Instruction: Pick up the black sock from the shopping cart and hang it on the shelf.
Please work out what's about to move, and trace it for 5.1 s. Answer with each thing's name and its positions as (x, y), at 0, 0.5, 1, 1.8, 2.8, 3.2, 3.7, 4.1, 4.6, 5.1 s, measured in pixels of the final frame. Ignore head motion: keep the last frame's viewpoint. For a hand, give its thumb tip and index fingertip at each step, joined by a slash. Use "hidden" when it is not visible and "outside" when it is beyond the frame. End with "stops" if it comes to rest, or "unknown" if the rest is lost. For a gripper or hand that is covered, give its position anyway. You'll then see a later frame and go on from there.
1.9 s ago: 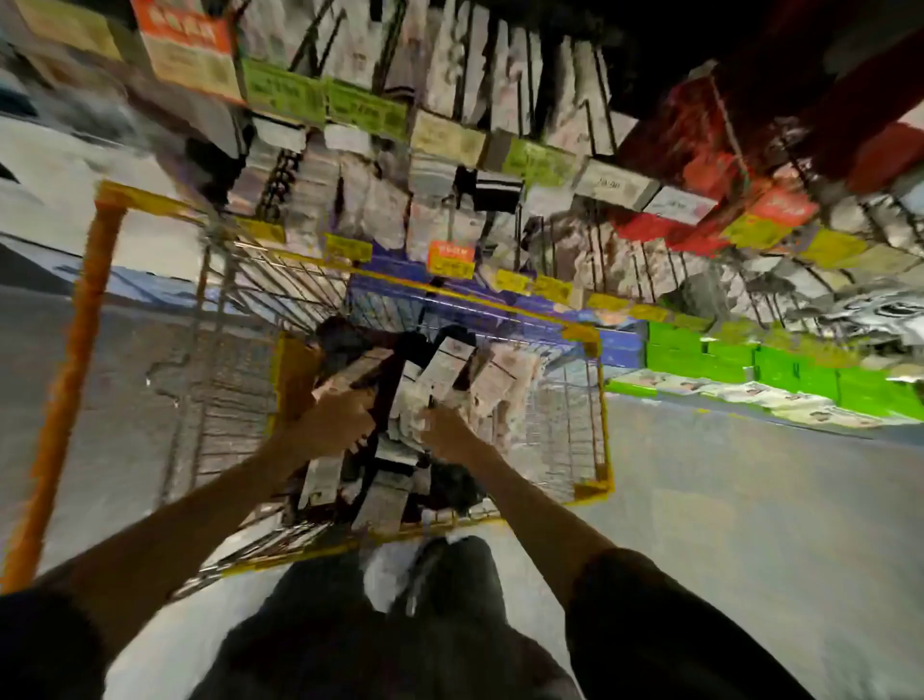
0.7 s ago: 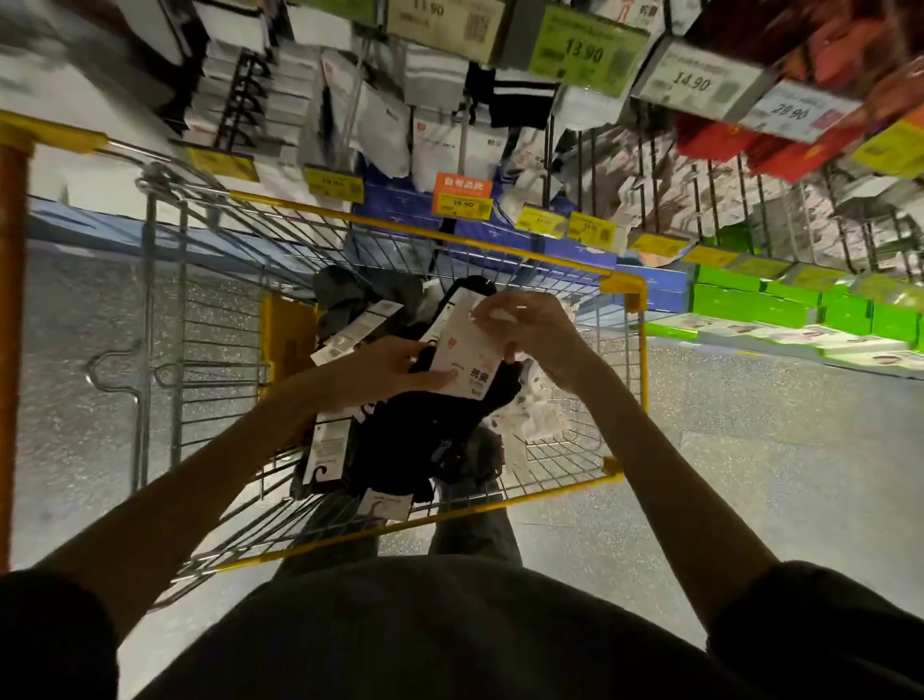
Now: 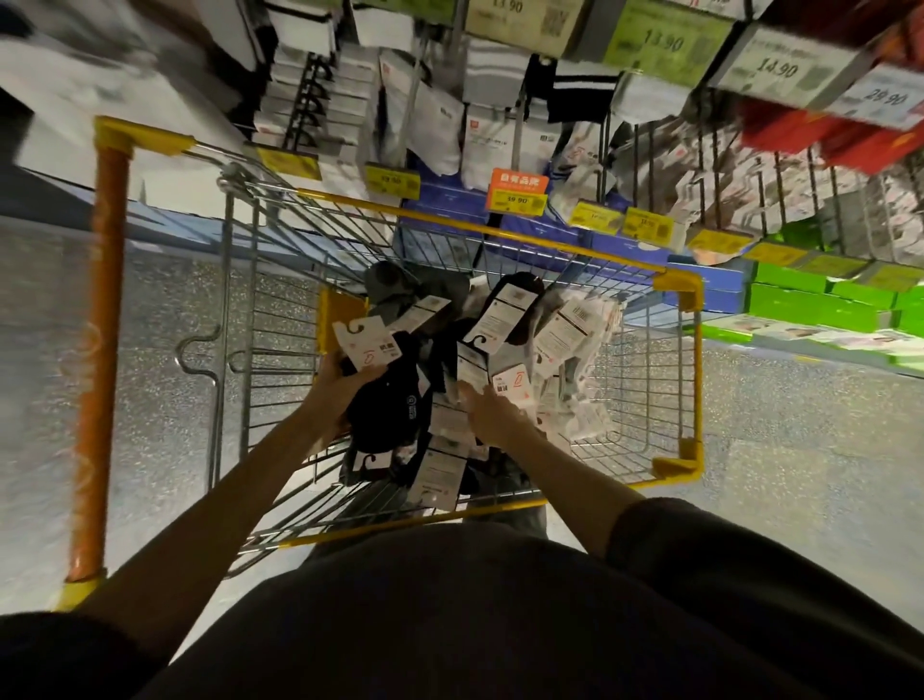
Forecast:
black socks with white card: (459, 393) (487, 375) (501, 368) (542, 375) outside hidden hidden hidden hidden hidden
black socks with white card: (381, 390) (357, 356) (413, 298) (460, 349) hidden hidden hidden hidden hidden hidden
left hand: (385, 370)/(368, 345) (355, 358)/(350, 314) (412, 319)/(433, 304) (489, 292)/(507, 296) unknown
right hand: (475, 412)/(461, 388) (541, 342)/(539, 357) (567, 298)/(558, 312) (567, 224)/(556, 224) unknown

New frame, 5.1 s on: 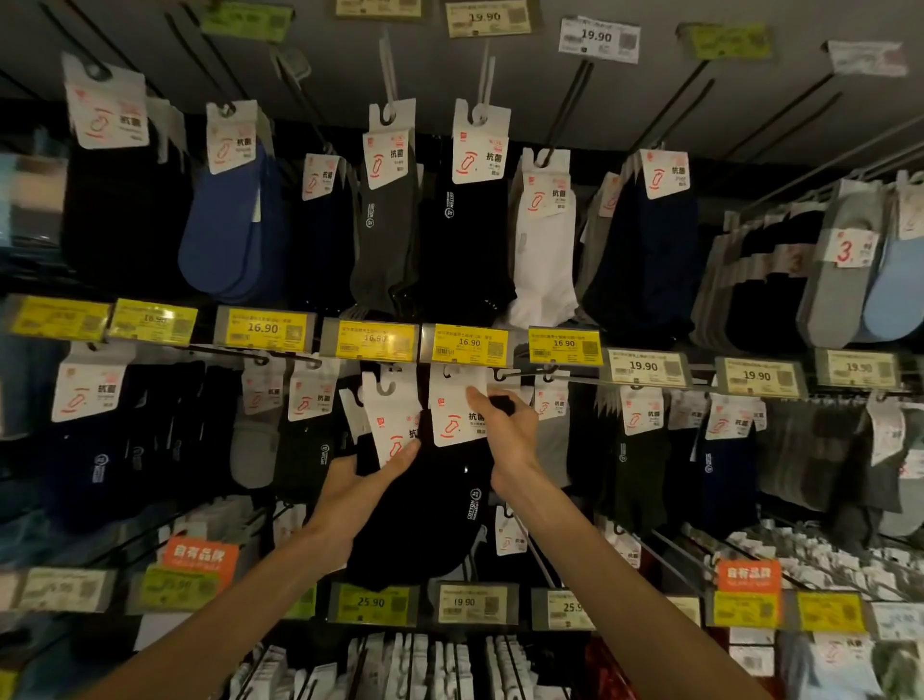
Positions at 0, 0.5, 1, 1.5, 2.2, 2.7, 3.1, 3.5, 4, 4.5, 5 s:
black socks with white card: (455, 476) (455, 469) (450, 457) (442, 424) (448, 423) hidden hidden hidden hidden hidden hidden
black socks with white card: (393, 476) (403, 481) (377, 488) (375, 480) (407, 538) (436, 515) (446, 498) (457, 477) (457, 477) (446, 465) (450, 449)
black socks with white card: hidden hidden hidden hidden hidden (392, 452) (400, 453) (404, 428) (409, 437) (397, 471) (359, 470)
left hand: (416, 451)/(411, 447) (421, 451)/(412, 447) (393, 450)/(384, 449) (395, 443)/(387, 441) (428, 490)/(419, 486) (441, 461)/(447, 468) (450, 450)/(459, 462) (454, 416)/(461, 427) (455, 436)/(460, 451) (424, 427)/(441, 440) (363, 442)/(382, 436)
right hand: (467, 391)/(477, 392) (445, 440)/(465, 400) (430, 428)/(458, 386) (436, 434)/(447, 400) (454, 465)/(453, 447) (466, 445)/(473, 416) (483, 428)/(487, 401) (485, 393)/(487, 366) (480, 410)/(480, 382) (447, 453)/(448, 407) (431, 446)/(436, 397)

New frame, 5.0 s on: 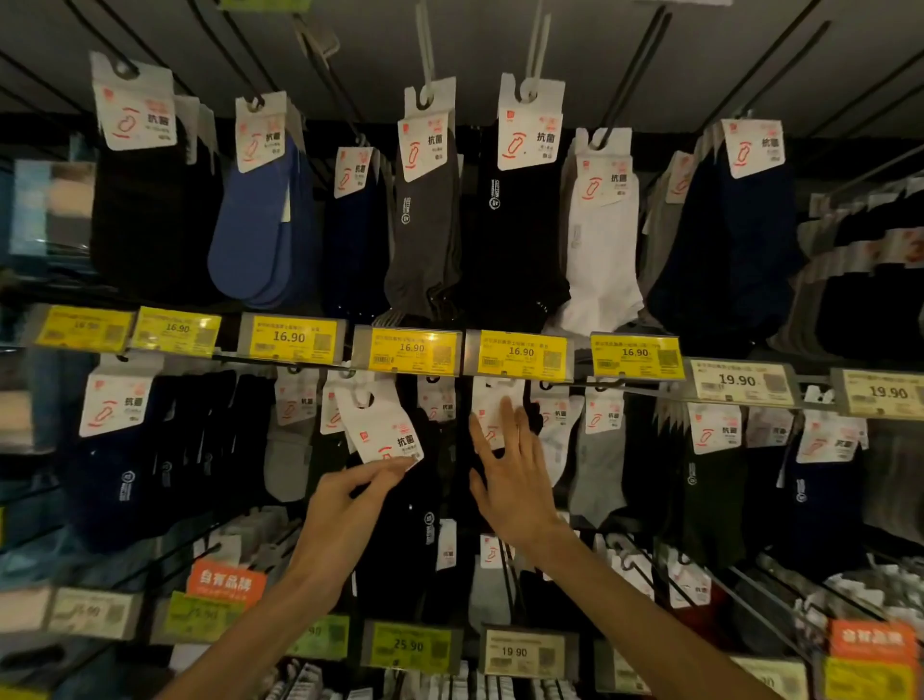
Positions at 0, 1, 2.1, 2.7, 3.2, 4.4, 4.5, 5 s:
black socks with white card: (494, 469) (488, 422) hidden hidden hidden hidden hidden hidden
black socks with white card: (393, 498) (440, 537) (510, 508) (493, 486) (485, 447) hidden hidden hidden
left hand: (398, 465)/(419, 458) (436, 514)/(440, 468) (506, 450)/(492, 383) (460, 459)/(453, 408) (425, 478)/(431, 436) outside outside outside
right hand: (473, 465)/(478, 410) (489, 451)/(472, 450) (526, 440)/(540, 379) (481, 498)/(482, 432) (461, 448)/(473, 409) outside outside outside

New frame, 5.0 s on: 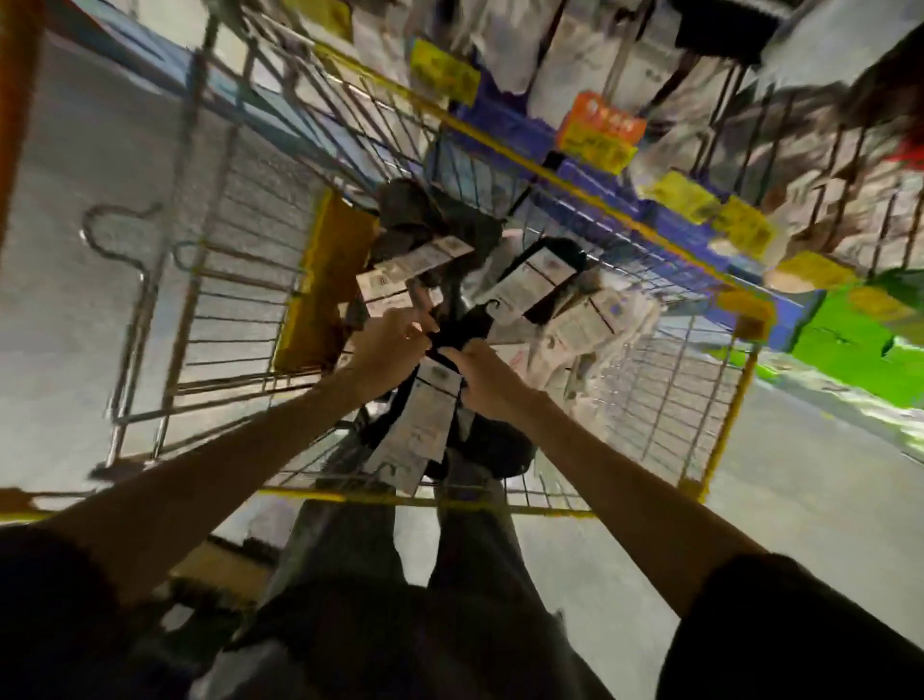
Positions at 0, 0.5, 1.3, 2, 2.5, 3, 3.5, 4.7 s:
black socks with white card: (433, 397) (424, 410) (451, 344) (390, 318) (385, 306) (383, 317) (366, 321) (462, 217)
black socks with white card: (401, 455) (401, 455) (401, 455) (410, 433) (414, 375) (423, 318) (396, 325) (531, 216)
dark gray socks with white card: hidden hidden hidden hidden hidden hidden (459, 370) (648, 255)
left hand: (418, 337)/(435, 334) (392, 372)/(405, 367) (446, 309)/(430, 305) (391, 319)/(384, 281) (374, 313)/(374, 257) (412, 292)/(419, 296) (388, 304)/(385, 293) (493, 229)/(488, 182)
right hand: (460, 385)/(445, 342) (444, 432)/(404, 391) (471, 318)/(462, 314) (433, 453)/(382, 415) (433, 356)/(415, 359) (451, 307)/(444, 308) (442, 356)/(443, 353) (693, 219)/(698, 197)

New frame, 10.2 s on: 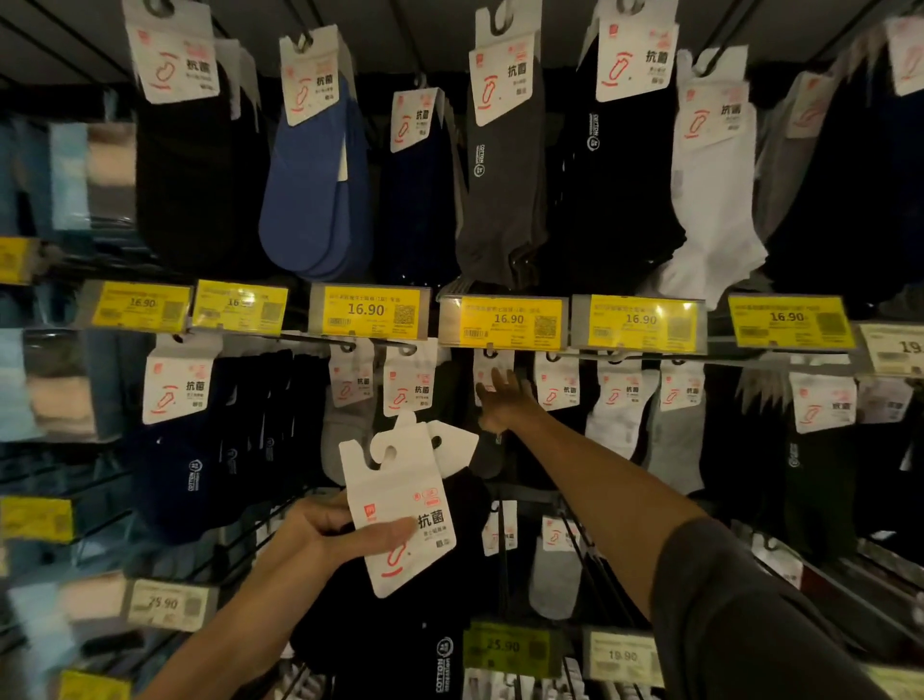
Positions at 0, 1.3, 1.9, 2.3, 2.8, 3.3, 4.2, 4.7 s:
black socks with white card: (368, 577) (656, 615) (611, 590) (571, 575) (542, 552) (524, 538) (502, 545) (504, 561)
black socks with white card: (407, 585) (736, 659) (677, 657) (637, 515) (616, 502) (602, 492) (585, 459) (564, 440)
dark gray socks with white card: (491, 411) (627, 428) stops
left hand: (407, 541)/(417, 525) (739, 546)/(717, 545) (690, 535)/(673, 543) (636, 515)/(616, 518) (604, 489)/(591, 497) (544, 471)/(549, 486) (474, 521)/(462, 445) (490, 538)/(481, 484)
right hand: (487, 420)/(483, 380) (770, 558)/(740, 486) (687, 545)/(699, 524) (658, 420)/(679, 400) (640, 394)/(659, 376) (626, 389)/(649, 366) (582, 453)/(581, 389) (564, 433)/(559, 381)

